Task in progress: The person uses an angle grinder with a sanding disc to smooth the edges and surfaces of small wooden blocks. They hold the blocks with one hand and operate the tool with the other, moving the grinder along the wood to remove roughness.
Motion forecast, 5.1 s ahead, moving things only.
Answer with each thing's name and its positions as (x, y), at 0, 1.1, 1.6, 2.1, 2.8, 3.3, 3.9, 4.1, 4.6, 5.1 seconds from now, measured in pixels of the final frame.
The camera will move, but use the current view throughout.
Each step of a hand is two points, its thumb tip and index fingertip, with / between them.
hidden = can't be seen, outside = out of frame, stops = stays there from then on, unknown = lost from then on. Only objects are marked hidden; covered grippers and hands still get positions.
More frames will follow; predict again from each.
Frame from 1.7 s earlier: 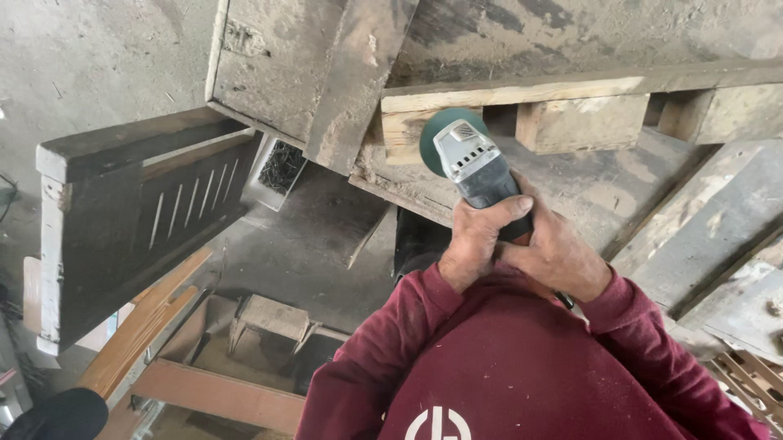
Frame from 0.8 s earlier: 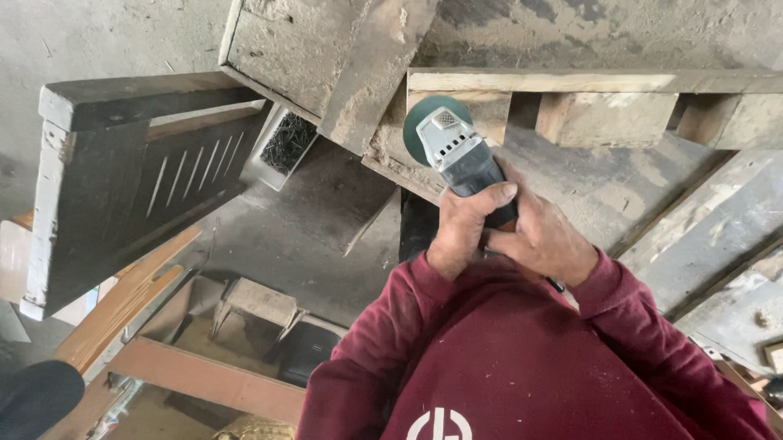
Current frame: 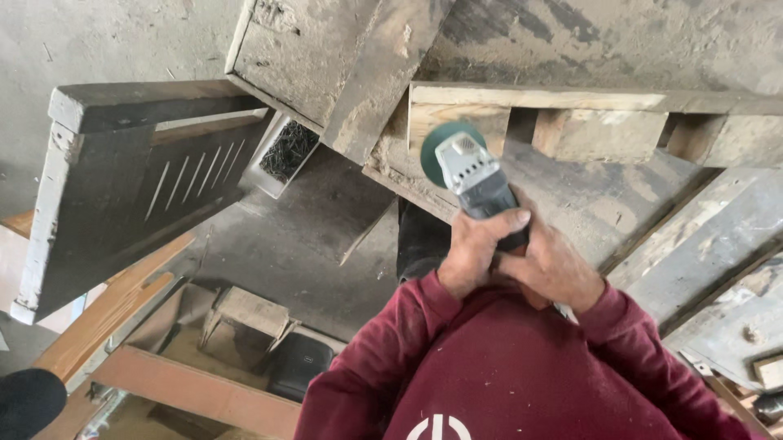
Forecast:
angle grinder with green sanding disc: (477, 182) (502, 191) (519, 161) (519, 194) (522, 195) (471, 188) (526, 184) (554, 201) (503, 183) (437, 187)
left hand: (523, 211)/(516, 195) (545, 212)/(539, 196) (561, 211)/(559, 205) (566, 216)/(559, 204) (565, 223)/(557, 206) (511, 220)/(506, 206) (564, 225)/(563, 209) (589, 241)/(585, 216) (541, 224)/(538, 209) (481, 215)/(479, 202)
right hand: (495, 255)/(514, 178) (512, 256)/(540, 181) (522, 249)/(551, 178) (525, 257)/(555, 182) (527, 262)/(557, 186) (493, 259)/(511, 180) (529, 258)/(566, 189) (542, 267)/(589, 200) (510, 262)/(541, 185) (468, 258)/(477, 180)

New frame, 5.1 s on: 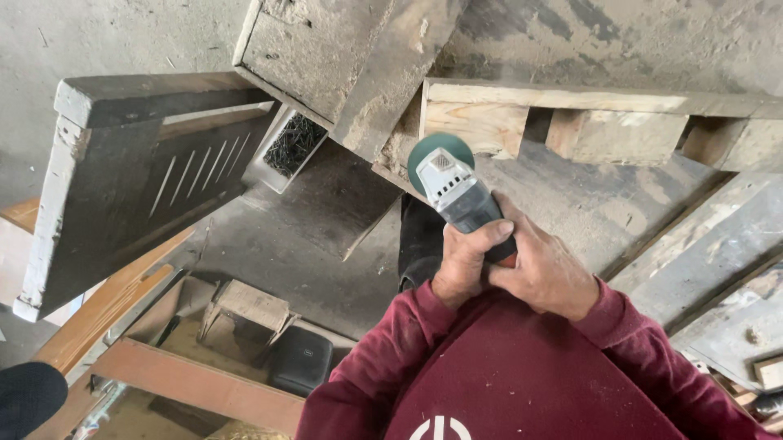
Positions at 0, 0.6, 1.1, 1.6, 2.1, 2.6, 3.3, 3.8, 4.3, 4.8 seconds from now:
angle grinder with green sanding disc: (461, 194) (471, 172) (480, 179) (532, 157) (596, 160) (691, 168) (752, 173) (694, 184) (700, 181) (690, 194)
left hand: (507, 224)/(503, 210) (516, 211)/(510, 197) (524, 209)/(518, 190) (569, 205)/(566, 192) (641, 203)/(633, 189) (728, 217)/(718, 200) outside (740, 228)/(728, 216) (754, 230)/(738, 216) (735, 233)/(724, 214)
right hand: (493, 267)/(502, 188) (494, 254)/(508, 176) (500, 250)/(523, 171) (534, 241)/(579, 165) (605, 238)/(644, 161) (694, 245)/(742, 172) (744, 251)/outside (709, 262)/(741, 191) (697, 262)/(726, 199) (687, 263)/(731, 193)

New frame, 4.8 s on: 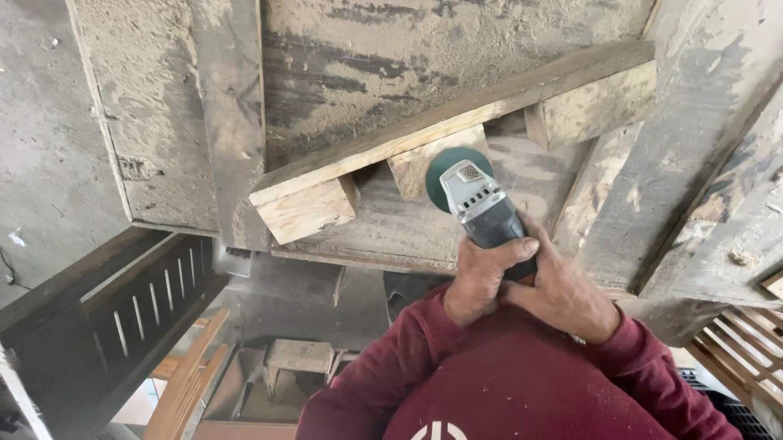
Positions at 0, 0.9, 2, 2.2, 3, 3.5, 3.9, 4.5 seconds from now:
angle grinder with green sanding disc: (482, 210) (437, 210) (424, 215) (437, 241) (453, 236) (449, 216) (450, 242) (478, 232)
left hand: (528, 238)/(522, 217) (483, 247)/(484, 237) (472, 251)/(473, 238) (479, 260)/(478, 242) (499, 254)/(495, 237) (495, 253)/(496, 240) (494, 271)/(491, 255) (525, 264)/(517, 246)
right hand: (499, 279)/(520, 195) (464, 285)/(477, 205) (460, 289)/(466, 212) (468, 301)/(476, 222) (474, 300)/(482, 217) (475, 295)/(489, 216) (479, 306)/(491, 232) (503, 297)/(516, 223)

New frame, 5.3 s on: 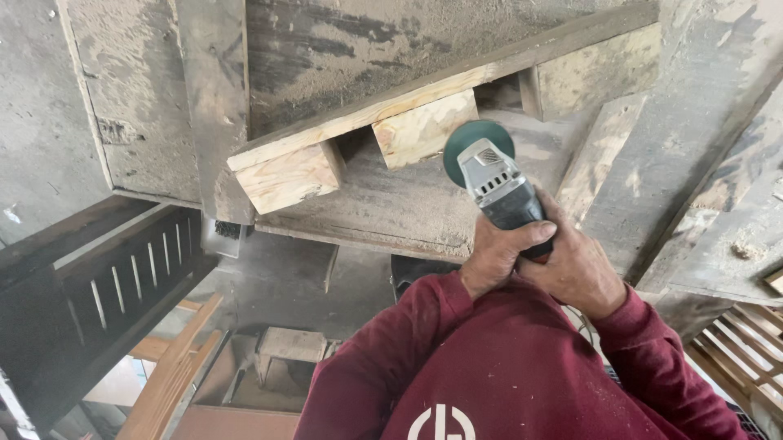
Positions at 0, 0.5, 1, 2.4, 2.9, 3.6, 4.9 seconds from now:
angle grinder with green sanding disc: (502, 189) (495, 194) (451, 211) (458, 189) (461, 190) (513, 181) (499, 172)
left hand: (546, 227)/(538, 203) (536, 234)/(529, 210) (495, 242)/(485, 218) (501, 226)/(496, 203) (500, 224)/(498, 203) (553, 221)/(551, 201) (539, 212)/(536, 189)
right hand: (518, 260)/(544, 182) (501, 268)/(531, 188) (477, 275)/(490, 198) (478, 264)/(500, 186) (476, 264)/(502, 182) (516, 255)/(557, 180) (506, 249)/(542, 168)

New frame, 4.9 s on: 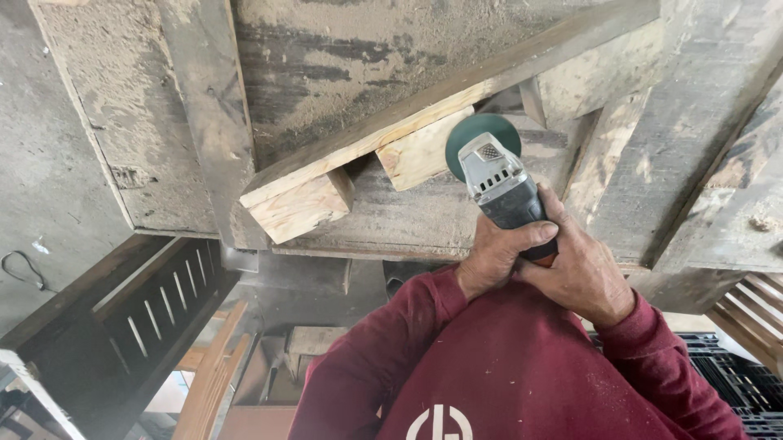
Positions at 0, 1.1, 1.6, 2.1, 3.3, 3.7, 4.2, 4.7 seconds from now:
angle grinder with green sanding disc: (504, 188) (505, 206) (503, 184) (485, 206) (531, 150) (567, 130) (603, 119) (639, 102)
left hand: (549, 229)/(544, 202) (552, 235)/(544, 210) (545, 233)/(542, 216) (537, 242)/(531, 219) (585, 184)/(582, 163) (626, 165)/(615, 137) (663, 155)/(657, 143) (701, 145)/(689, 130)
right hand: (517, 267)/(549, 181) (517, 274)/(542, 190) (517, 272)/(544, 189) (513, 281)/(530, 193) (553, 232)/(581, 133) (595, 217)/(626, 114) (625, 209)/(665, 105) (644, 195)/(686, 102)

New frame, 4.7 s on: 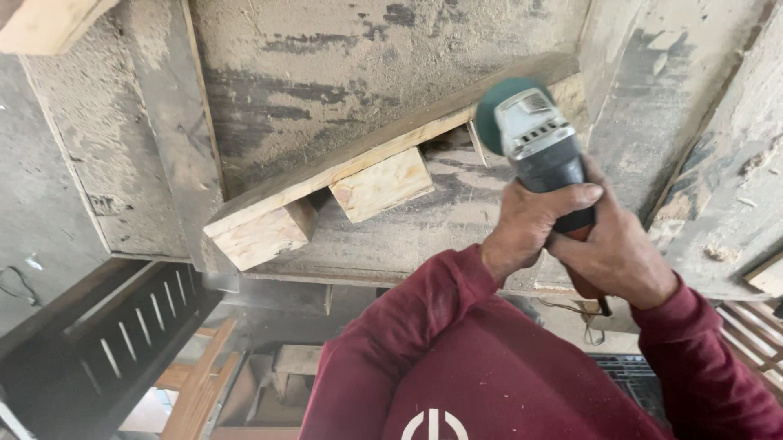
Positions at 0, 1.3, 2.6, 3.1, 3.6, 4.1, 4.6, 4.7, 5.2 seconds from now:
angle grinder with green sanding disc: (542, 150) (560, 158) (581, 125) (568, 154) (525, 176) (515, 204) (499, 190) (505, 198) (518, 222)
left hand: (591, 193)/(587, 177) (610, 194)/(603, 177) (624, 170)/(617, 156) (614, 188)/(609, 169) (573, 218)/(569, 206) (560, 228)/(552, 207) (551, 233)/(548, 224) (551, 235)/(547, 222) (566, 253)/(559, 234)
right hand: (546, 236)/(585, 151) (566, 233)/(606, 156) (583, 211)/(631, 125) (574, 231)/(617, 145) (541, 263)/(563, 178) (530, 270)/(556, 185) (520, 271)/(543, 191) (524, 275)/(549, 194) (537, 289)/(559, 211)

